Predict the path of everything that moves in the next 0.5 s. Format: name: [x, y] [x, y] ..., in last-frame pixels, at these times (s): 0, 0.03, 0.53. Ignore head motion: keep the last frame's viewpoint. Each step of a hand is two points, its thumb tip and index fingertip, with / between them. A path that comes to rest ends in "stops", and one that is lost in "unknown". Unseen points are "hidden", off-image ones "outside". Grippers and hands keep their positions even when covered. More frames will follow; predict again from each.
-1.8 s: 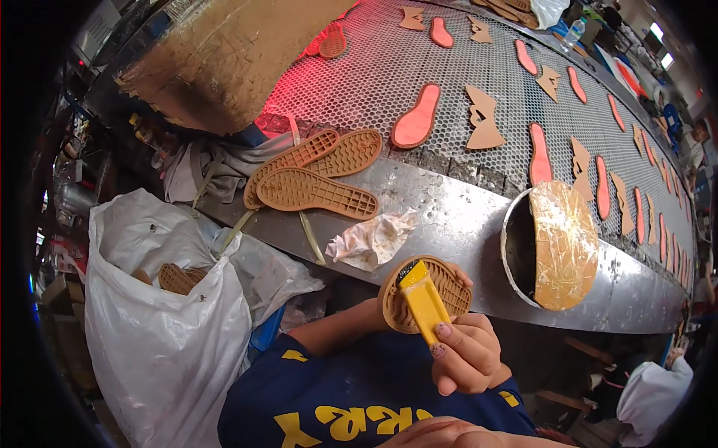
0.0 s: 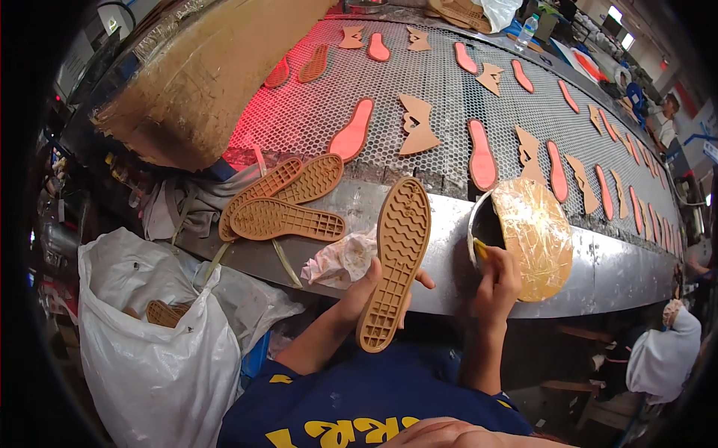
left hand: [370, 252]/[422, 255] [371, 253]/[423, 256] [384, 258]/[428, 277]
right hand: [490, 260]/[489, 251] [491, 259]/[491, 251] [497, 274]/[497, 264]

